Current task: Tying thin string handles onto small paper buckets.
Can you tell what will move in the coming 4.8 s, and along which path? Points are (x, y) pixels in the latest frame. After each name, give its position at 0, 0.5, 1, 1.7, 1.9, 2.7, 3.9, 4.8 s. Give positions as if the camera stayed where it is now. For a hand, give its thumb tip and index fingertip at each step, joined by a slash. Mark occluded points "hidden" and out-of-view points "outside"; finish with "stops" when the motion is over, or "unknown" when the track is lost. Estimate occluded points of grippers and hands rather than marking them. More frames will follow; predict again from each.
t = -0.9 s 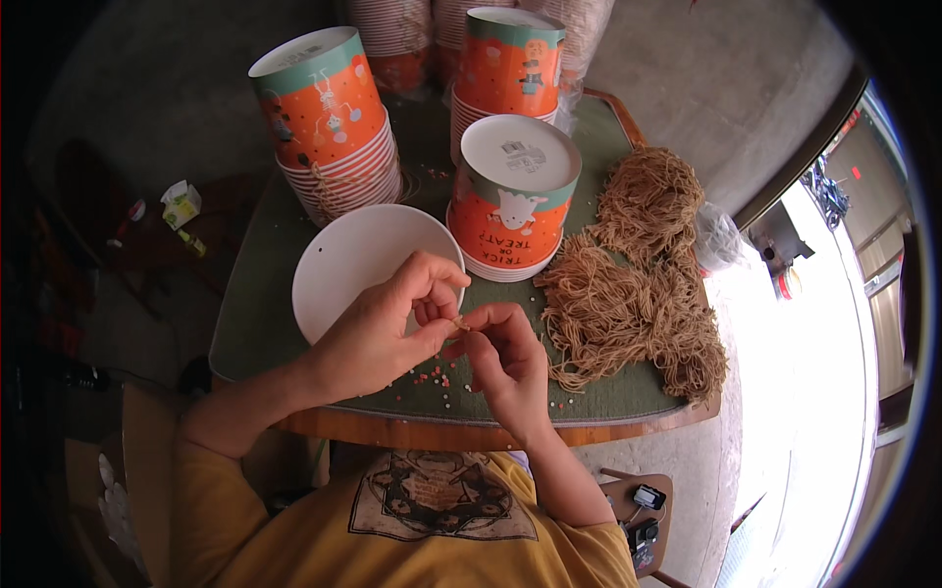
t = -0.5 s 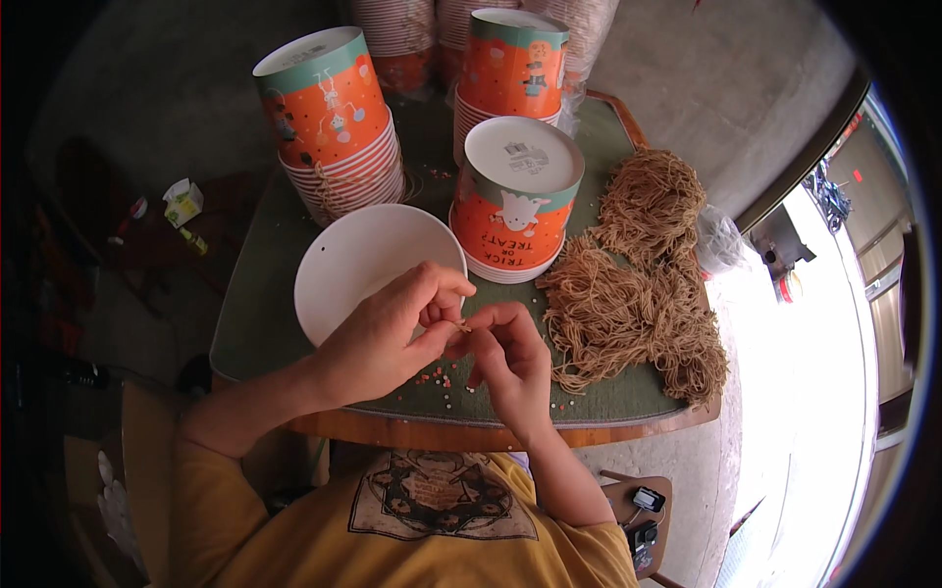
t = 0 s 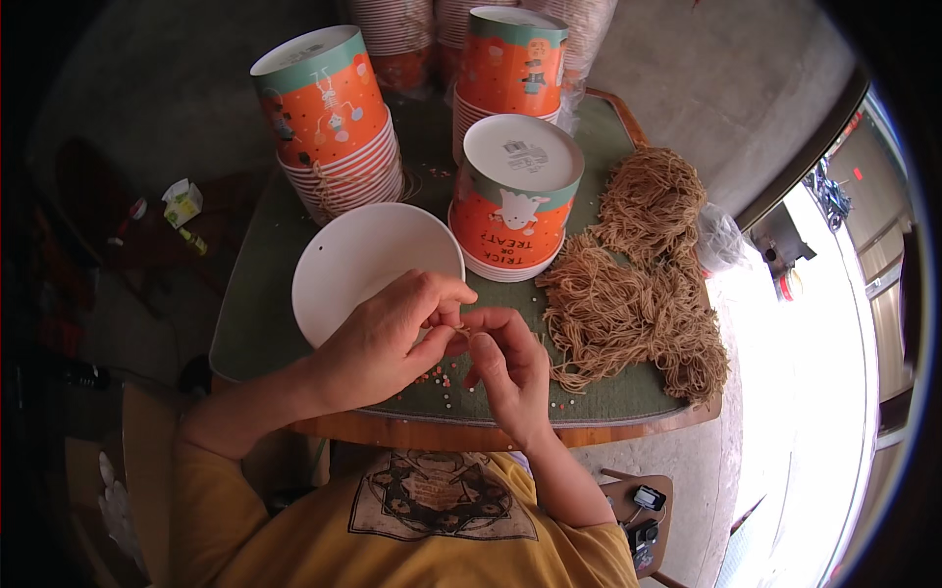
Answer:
orange paper bucket with white inside: (372, 270) (372, 270) (372, 270) (375, 272) (374, 274) (375, 273) (385, 266) (386, 232)
thin tan string: (464, 331) (463, 329) (460, 329) (447, 332) (446, 336) (446, 335) (407, 400) (413, 403)
left hand: (445, 330)/(464, 297) (451, 330)/(459, 295) (448, 335)/(462, 303) (435, 320)/(437, 315) (436, 319)/(436, 317) (431, 319)/(435, 315) (402, 352)/(415, 359) (431, 316)/(423, 259)
right hand: (469, 339)/(465, 320) (478, 336)/(469, 328) (476, 322)/(468, 332) (458, 339)/(452, 350) (465, 337)/(454, 350) (457, 346)/(455, 356) (408, 432)/(407, 432) (430, 463)/(419, 455)

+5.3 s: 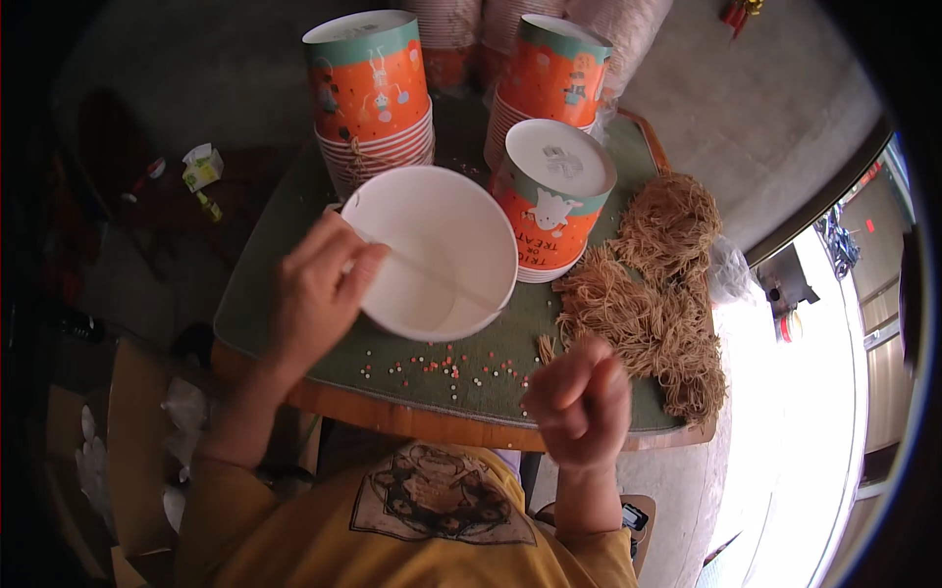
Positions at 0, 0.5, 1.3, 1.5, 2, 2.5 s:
orange paper bucket with white inside: (430, 253) (390, 254) stops
thin tan string: (474, 297) (474, 240) (480, 256) (475, 257) (479, 250) (480, 250)
left hand: (379, 252)/(371, 253) (396, 365)/(391, 325) (445, 376)/(440, 372) (425, 372)/(422, 363) (401, 324)/(404, 306) (403, 322)/(408, 307)
right hand: (607, 360)/(567, 384) (583, 270)/(572, 289) (464, 385)/(465, 364) (455, 372)/(461, 366) (452, 336)/(467, 337) (447, 326)/(461, 328)

